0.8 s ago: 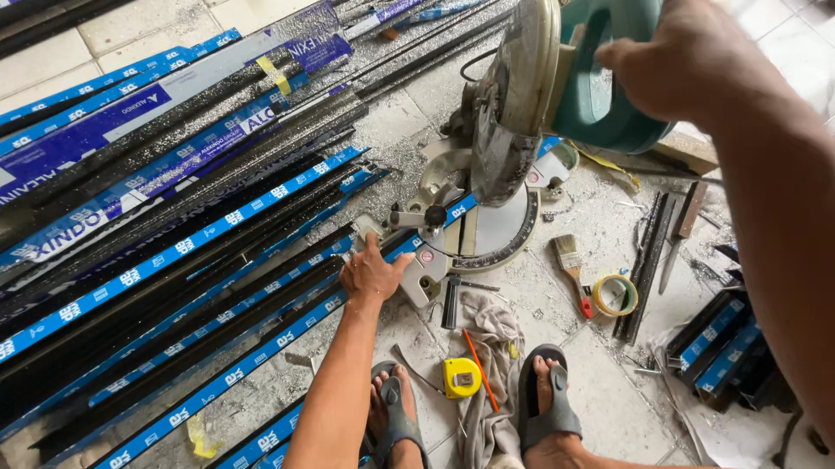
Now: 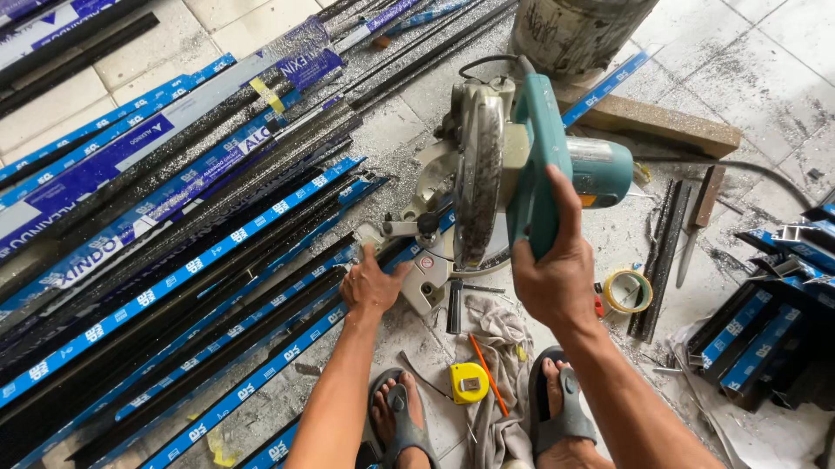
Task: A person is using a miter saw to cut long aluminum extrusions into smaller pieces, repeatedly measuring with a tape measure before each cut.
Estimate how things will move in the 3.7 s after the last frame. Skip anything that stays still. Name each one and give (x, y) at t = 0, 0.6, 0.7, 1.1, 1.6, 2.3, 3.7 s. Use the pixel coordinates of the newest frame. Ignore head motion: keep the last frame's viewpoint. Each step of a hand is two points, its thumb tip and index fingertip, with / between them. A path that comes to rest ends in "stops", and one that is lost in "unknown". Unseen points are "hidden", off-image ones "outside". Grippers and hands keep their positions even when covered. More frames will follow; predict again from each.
teal miter saw: (519, 169) (521, 175) (521, 175) (520, 175) (516, 178) (513, 184) (529, 133)
right hand: (520, 251)/(551, 172) (522, 255)/(550, 181) (523, 255)/(550, 182) (522, 263)/(549, 188) (517, 264)/(543, 196) (508, 278)/(531, 227) (542, 159)/(597, 44)

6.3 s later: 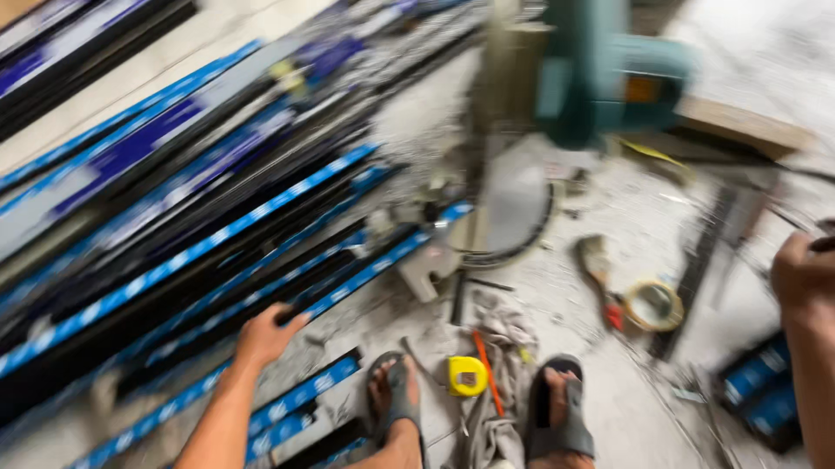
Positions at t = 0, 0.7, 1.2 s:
long black aluminum extrusion with blue film: (261, 345) (232, 365) (229, 361)
left hand: (307, 324)/(291, 318) (307, 330)/(298, 338) (347, 304)/(343, 312)
right hand: (811, 232)/(810, 252) (463, 227)/(468, 230) (451, 242)/(445, 245)

